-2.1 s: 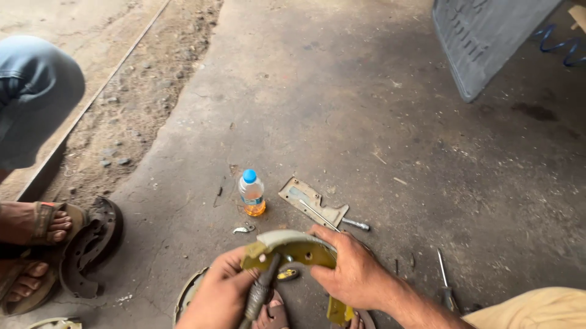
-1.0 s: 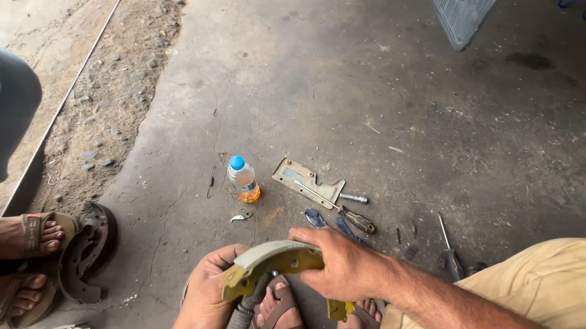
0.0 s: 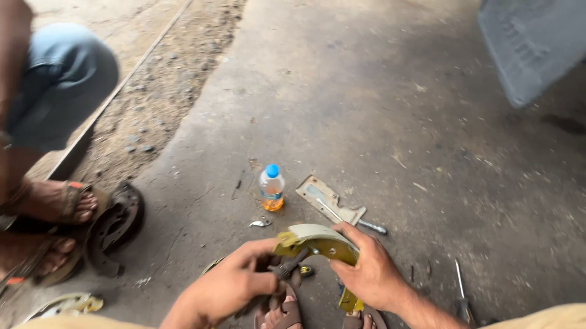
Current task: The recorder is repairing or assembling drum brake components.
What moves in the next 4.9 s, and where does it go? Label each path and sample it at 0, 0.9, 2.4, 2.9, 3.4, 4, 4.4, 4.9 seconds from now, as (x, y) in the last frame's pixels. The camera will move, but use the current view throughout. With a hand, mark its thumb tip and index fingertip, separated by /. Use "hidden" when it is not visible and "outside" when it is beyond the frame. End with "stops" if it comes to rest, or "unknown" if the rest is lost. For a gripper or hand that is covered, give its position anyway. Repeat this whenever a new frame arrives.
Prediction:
yellow brake shoe: (331, 247) (374, 252) (373, 263) (359, 256) (348, 252) (317, 281) (313, 304) (312, 308)
brake adjuster strut with spring: (286, 269) (322, 220) (323, 236) (315, 233) (311, 229) (290, 250) (297, 267) (298, 268)
left hand: (282, 288)/(304, 260) (267, 236)/(278, 228) (271, 241)/(285, 232) (264, 226)/(269, 217) (263, 221)/(266, 214) (258, 231)/(256, 224) (284, 251)/(280, 247) (288, 257)/(285, 255)
right hand: (331, 262)/(329, 238) (362, 216)/(358, 214) (360, 225)/(355, 223) (350, 241)/(351, 226) (346, 241)/(347, 222) (312, 284)/(315, 254) (301, 269)/(297, 270) (295, 269)/(295, 261)

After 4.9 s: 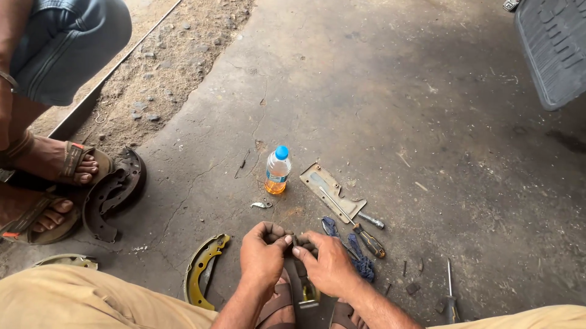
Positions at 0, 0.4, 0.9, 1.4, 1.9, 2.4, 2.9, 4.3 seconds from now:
yellow brake shoe: (308, 288) (300, 266) (311, 271) (304, 269) (315, 274) (320, 269) (317, 264) (376, 259)
brake adjuster strut with spring: (297, 249) (286, 237) (293, 238) (293, 245) (295, 241) (301, 235) (285, 229) (332, 217)
yellow brake shoe with lever: (196, 270) (196, 270) (196, 270) (196, 270) (196, 270) (196, 270) hidden (255, 211)
left hand: (288, 237)/(285, 235) (282, 239)/(279, 238) (294, 236)/(286, 236) (285, 242)/(279, 243) (283, 241)/(289, 231) (258, 221)/(259, 213) (222, 209)/(228, 200) (279, 228)/(260, 204)
right hand: (295, 249)/(295, 242) (297, 246)/(293, 238) (307, 244)/(305, 235) (294, 253)/(302, 250) (298, 252)/(301, 246) (308, 254)/(303, 232) (300, 240)/(300, 227) (353, 225)/(348, 213)

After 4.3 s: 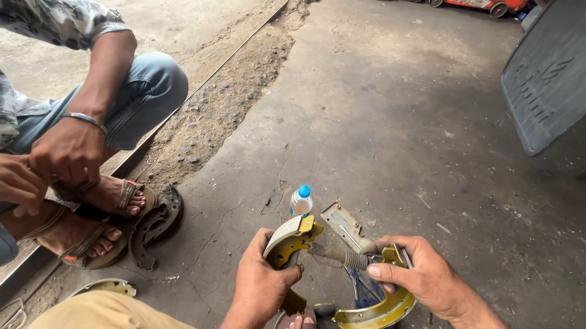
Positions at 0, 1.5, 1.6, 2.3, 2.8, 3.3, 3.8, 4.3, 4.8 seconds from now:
yellow brake shoe: (396, 303) (420, 324) outside (427, 327) (395, 326) (395, 317) (389, 311) (375, 312) (368, 328)
brake adjuster strut with spring: (352, 260) (358, 285) (358, 294) (361, 301) (339, 304) (336, 291) (339, 278) (340, 279) (332, 281)
yellow brake shoe with lever: (282, 251) (293, 305) (296, 316) (302, 324) (281, 323) (279, 324) (291, 323) (307, 318) (307, 319)
left hand: (303, 268)/(286, 245) (307, 301)/(304, 264) (307, 312)/(310, 264) (320, 328)/(340, 279) (294, 315)/(302, 279) (299, 308)/(306, 270) (298, 300)/(312, 257) (313, 282)/(319, 261) (316, 281)/(323, 268)
right hand: (371, 268)/(368, 257) (383, 275)/(371, 274) (380, 282)/(370, 282) (384, 279)/(371, 274) (377, 276)/(359, 273) (368, 257)/(355, 265) (366, 250)/(351, 255) (362, 257)/(354, 259) (343, 282)/(345, 269)

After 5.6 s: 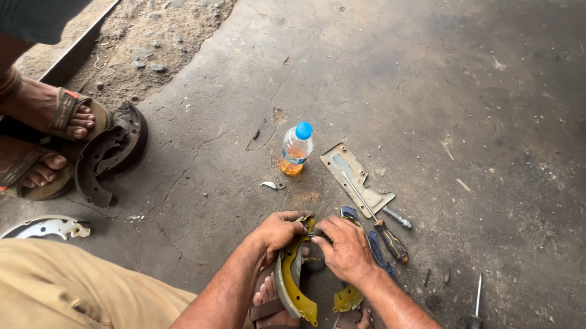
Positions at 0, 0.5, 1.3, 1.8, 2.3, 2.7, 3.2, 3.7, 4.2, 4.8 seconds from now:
yellow brake shoe: (355, 279) (353, 280) (344, 283) (350, 256) (355, 267) (367, 262) (356, 254) (343, 264) stops
brake adjuster strut with spring: (314, 234) (312, 232) hidden hidden (322, 235) (327, 223) (320, 220) (309, 233) (304, 232) (304, 232)
yellow brake shoe with lever: (287, 274) (287, 273) (287, 278) (288, 277) (279, 274) (278, 266) (269, 264) (257, 262) stops
left hand: (304, 229)/(314, 215) (306, 226)/(312, 212) (297, 220)/(307, 226) (305, 227)/(312, 218) (300, 232)/(308, 218) (296, 223)/(306, 205) (291, 222)/(301, 203) (283, 233)/(294, 217) stops
right hand: (315, 238)/(318, 229) (314, 238)/(316, 229) (307, 239)/(311, 233) (308, 238)/(310, 231) (341, 248)/(360, 222) (355, 233)/(369, 204) (346, 224)/(359, 196) (336, 246)/(347, 216) (414, 225)/(415, 221) (361, 270)/(367, 265)

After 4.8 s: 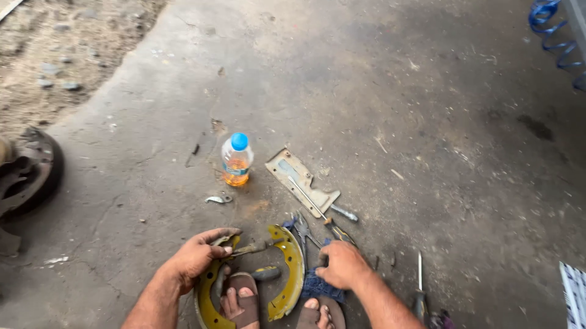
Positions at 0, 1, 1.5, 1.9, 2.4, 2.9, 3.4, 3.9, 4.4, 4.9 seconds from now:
brake adjuster strut with spring: (255, 247) (259, 257) (261, 248) (41, 253) (245, 232) (249, 231) (245, 236) (248, 237) (244, 237) (239, 240)
yellow brake shoe with lever: (205, 291) (214, 290) (221, 279) (212, 276) (200, 271) (203, 273) (199, 280) (203, 284) (198, 287) (199, 289)
short screwdriver with yellow and black handle: (263, 274) (263, 274) (263, 274) (263, 274) (263, 274) (263, 274) (247, 252) (235, 235) (236, 236) (233, 241)
left hand: (228, 252)/(240, 234) (234, 257)/(243, 240) (243, 246)/(252, 229) (42, 258)/(59, 243) (220, 230)/(232, 215) (227, 232)/(236, 215) (221, 239)/(231, 221) (215, 231)/(231, 223) stops
right hand: (316, 273)/(322, 267) (453, 279)/(459, 271) unknown

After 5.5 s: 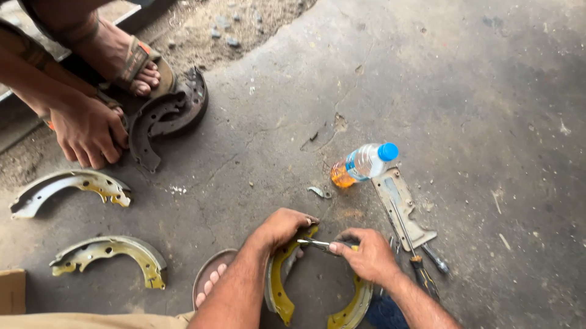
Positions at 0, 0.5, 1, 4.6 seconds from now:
yellow brake shoe: (361, 297) (361, 297) (359, 315) outside
yellow brake shoe with lever: (277, 274) (282, 278) (286, 282) (337, 242)
short screwdriver with yellow and black handle: (330, 245) (340, 249) (337, 259) hidden
left hand: (308, 223)/(319, 224) (308, 228)/(317, 237) (315, 232)/(322, 243) (383, 267)/(365, 227)

